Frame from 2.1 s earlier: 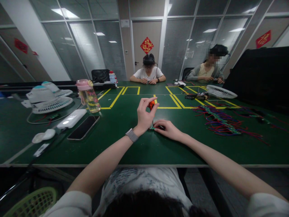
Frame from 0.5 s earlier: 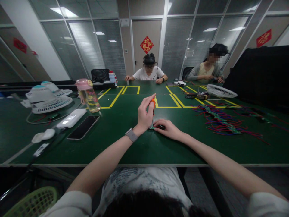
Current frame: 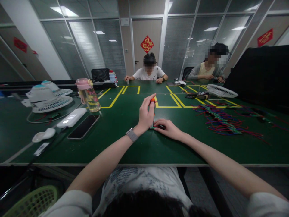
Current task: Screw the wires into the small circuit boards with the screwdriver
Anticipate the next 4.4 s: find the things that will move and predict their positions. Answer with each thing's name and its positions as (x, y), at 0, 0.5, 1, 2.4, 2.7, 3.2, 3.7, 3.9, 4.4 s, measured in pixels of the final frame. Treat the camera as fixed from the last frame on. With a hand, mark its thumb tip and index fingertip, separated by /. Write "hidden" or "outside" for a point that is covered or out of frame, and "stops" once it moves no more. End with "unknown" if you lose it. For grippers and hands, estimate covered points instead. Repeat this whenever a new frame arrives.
left hand: (153, 101)/(157, 95) (154, 102)/(158, 96) (153, 102)/(158, 95) (159, 104)/(158, 98) (155, 102)/(157, 96) (154, 102)/(155, 94) stops

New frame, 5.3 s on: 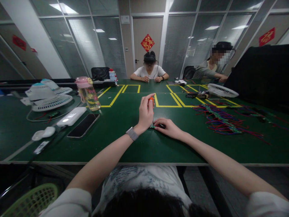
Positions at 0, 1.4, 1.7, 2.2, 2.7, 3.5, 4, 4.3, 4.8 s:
orange-handled screwdriver: (153, 105) (152, 105) (151, 107) (140, 105) (144, 121) (145, 121) (140, 105) (140, 105) (140, 109)
small green circuit board with red and black wires: (153, 126) (153, 126) (153, 127) (151, 127) (153, 126) (153, 126) (154, 125) (152, 126) (160, 130)
left hand: (152, 100)/(155, 95) (155, 101)/(156, 94) (158, 103)/(157, 97) (134, 93)/(135, 88) (151, 130)/(152, 126) (151, 129)/(151, 126) (154, 108)/(152, 107) (153, 104)/(152, 105) (151, 108)/(148, 108)
right hand: (155, 128)/(154, 128) (156, 127)/(153, 126) (156, 127)/(153, 129) (156, 128)/(153, 129) (156, 128)/(153, 129) (155, 127)/(153, 129) (155, 123)/(155, 125) (154, 125)/(154, 126) (164, 131)/(162, 134)

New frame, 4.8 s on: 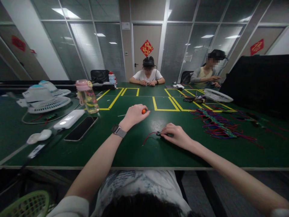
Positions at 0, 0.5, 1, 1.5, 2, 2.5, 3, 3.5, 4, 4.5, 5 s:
small green circuit board with red and black wires: (159, 134) (203, 136) (203, 138) (202, 138) stops
right hand: (162, 135)/(161, 137) (207, 139)/(206, 139) (208, 141)/(207, 140) (207, 141)/(206, 140) (206, 140)/(204, 140) (207, 142)/(200, 141) (206, 137)/(204, 139) (206, 138)/(204, 138) (207, 138)/(204, 136) (205, 138)/(202, 137) (204, 138)/(201, 137)

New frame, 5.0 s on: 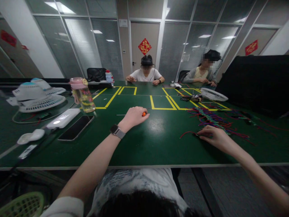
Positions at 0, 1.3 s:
right hand: (200, 137)/(197, 136) (205, 139)/(202, 140)

